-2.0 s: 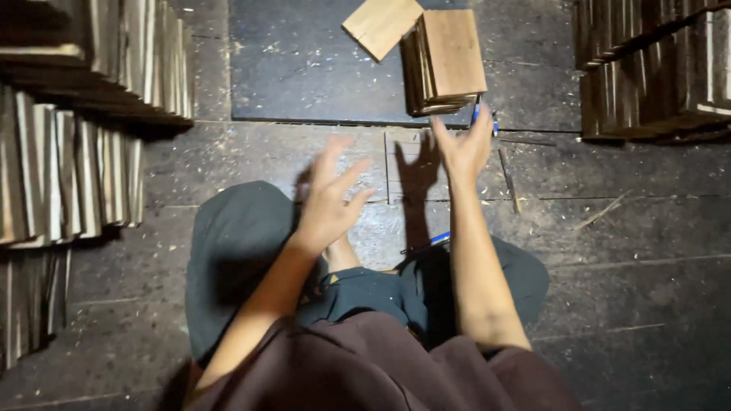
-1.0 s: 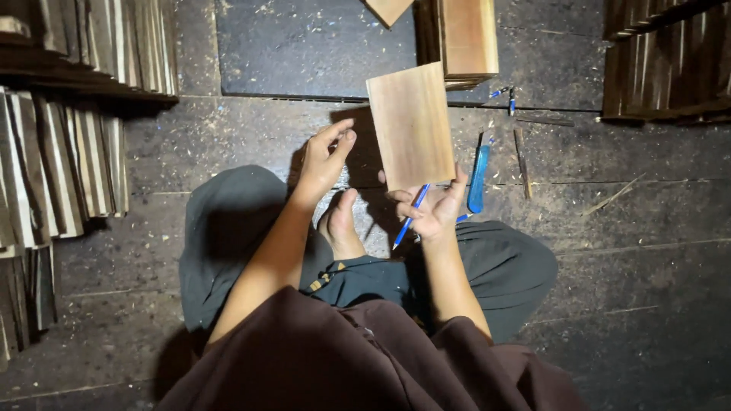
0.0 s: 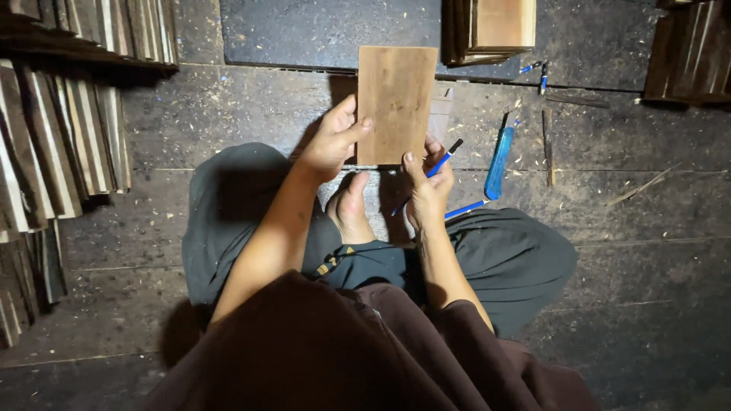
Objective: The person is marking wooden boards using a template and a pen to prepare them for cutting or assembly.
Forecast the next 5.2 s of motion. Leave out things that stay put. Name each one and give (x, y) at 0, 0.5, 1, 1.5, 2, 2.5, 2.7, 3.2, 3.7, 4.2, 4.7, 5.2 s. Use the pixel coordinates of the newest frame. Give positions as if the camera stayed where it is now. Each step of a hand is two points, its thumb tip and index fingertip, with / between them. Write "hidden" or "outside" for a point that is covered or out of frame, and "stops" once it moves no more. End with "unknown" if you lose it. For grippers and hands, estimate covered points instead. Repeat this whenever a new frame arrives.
thin rectangular wooden board: (395, 105) (389, 107) (384, 109) (374, 113) (364, 116) (361, 118) (357, 117) (359, 118) (367, 115) (364, 117) (363, 117) (357, 122)
blue pencil with black end: (432, 174) (435, 173) (368, 204) (399, 172) (386, 170) (396, 165) (431, 154) (391, 146) (405, 147) (409, 157) (405, 154) (380, 161)
left hand: (372, 119)/(375, 93) (373, 120)/(367, 94) (357, 103)/(366, 94) (353, 101)/(358, 96) (352, 127)/(329, 96) (344, 163)/(337, 91) (341, 133)/(341, 95) (337, 156)/(344, 103) (359, 108)/(354, 106) (339, 110)/(340, 106) (336, 113)/(333, 106) (335, 126)/(324, 101)
right hand: (407, 151)/(426, 132) (408, 152)/(426, 138) (358, 177)/(359, 167) (364, 168)/(397, 142) (365, 167)/(382, 148) (378, 161)/(393, 143) (412, 152)/(432, 137) (378, 150)/(387, 140) (371, 149)/(378, 127) (378, 162)/(391, 142) (380, 160)/(392, 140) (361, 170)/(380, 141)

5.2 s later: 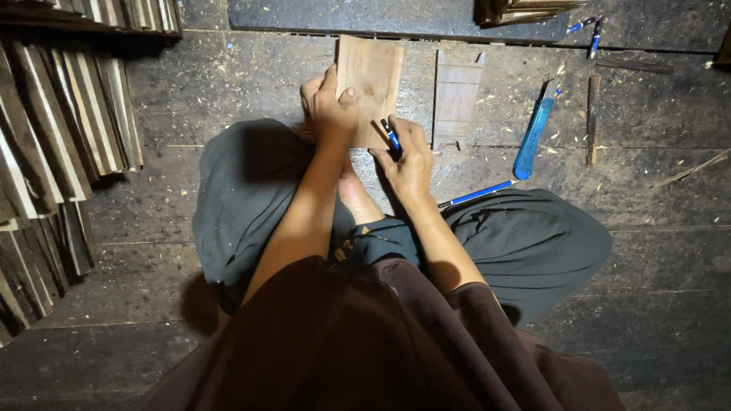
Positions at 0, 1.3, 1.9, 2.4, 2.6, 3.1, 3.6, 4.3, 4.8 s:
gray notched template: (457, 97) (378, 99) (371, 91) (371, 87) (371, 87) (372, 95) (370, 89) stops
blue pencil with black end: (392, 137) (400, 126) (397, 143) (392, 135) (392, 133) (420, 143) (440, 144) (417, 119) (420, 79)
left hand: (344, 95)/(333, 67) (348, 100)/(341, 57) (353, 107)/(348, 71) (359, 110)/(347, 62) (359, 110)/(346, 61) (362, 114)/(346, 61) (375, 137)/(372, 88) stops
right hand: (371, 147)/(393, 115) (366, 137)/(403, 109) (378, 144)/(394, 127) (374, 138)/(392, 121) (372, 138)/(391, 120) (400, 137)/(411, 123) (449, 126)/(432, 128) (413, 117)/(414, 111) (409, 71)/(410, 72)

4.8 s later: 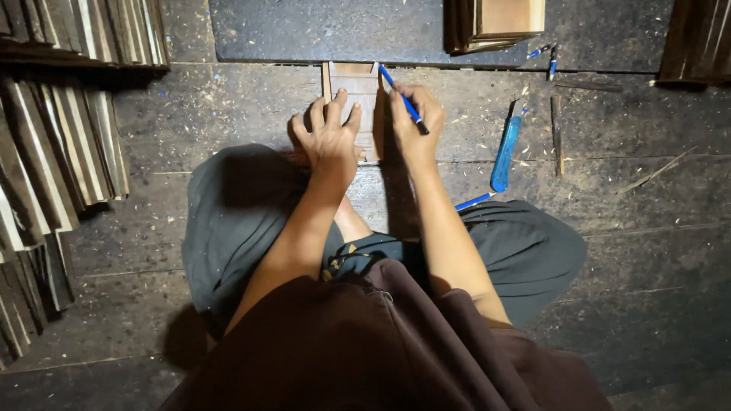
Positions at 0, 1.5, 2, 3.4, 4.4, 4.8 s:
gray notched template: (353, 107) (355, 105) (356, 104) (357, 105) (374, 111) (376, 99)
blue pencil with black end: (403, 99) (420, 113) (416, 178) (427, 67) (365, 186) (356, 120)
left hand: (363, 152)/(359, 107) (360, 148)/(359, 106) (362, 151)/(361, 107) (361, 147)/(361, 107) (362, 74)/(358, 79) (368, 73)/outside
right hand: (393, 93)/(393, 93) (406, 107)/(409, 121) (404, 174)/(405, 172) (413, 62)/(415, 66) (351, 188)/(353, 166) (348, 130)/(348, 105)

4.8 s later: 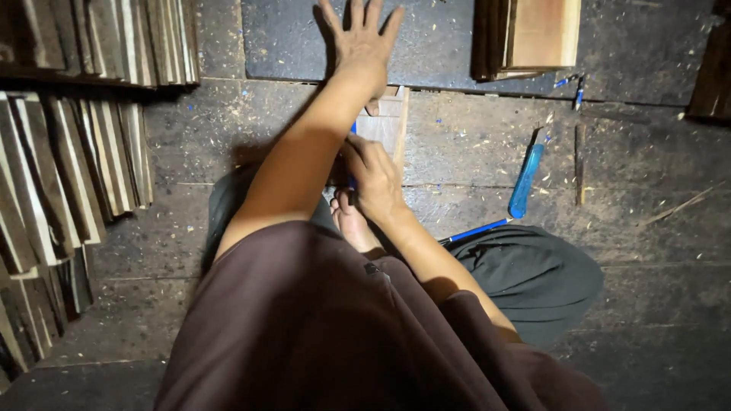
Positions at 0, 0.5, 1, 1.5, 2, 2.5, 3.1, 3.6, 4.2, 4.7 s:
gray notched template: (380, 129) (389, 126) (394, 126) (385, 125) (387, 126) (384, 142) (399, 139) (402, 138) stops
blue pencil with black end: (353, 154) (356, 156) (358, 159) (360, 161) (399, 228) (436, 181) (449, 178) (509, 183) (467, 133) (431, 117)
left hand: (372, 104)/(395, 8) (377, 103)/outside (376, 97)/(387, 2) (378, 103)/(387, 6) (379, 101)/outside (366, 161)/(347, 133) (396, 165)/(369, 130) (388, 167)/(389, 131) (399, 179)/(398, 142) (404, 186)/(404, 145)
right hand: (344, 164)/(345, 139) (342, 133)/(344, 119) (352, 133)/(351, 119) (352, 168)/(354, 144) (389, 209)/(387, 205) (426, 177)/(423, 177) (436, 177)/(433, 168) (533, 159)/(494, 160) (454, 126)/(460, 121) (414, 109)/(418, 106)

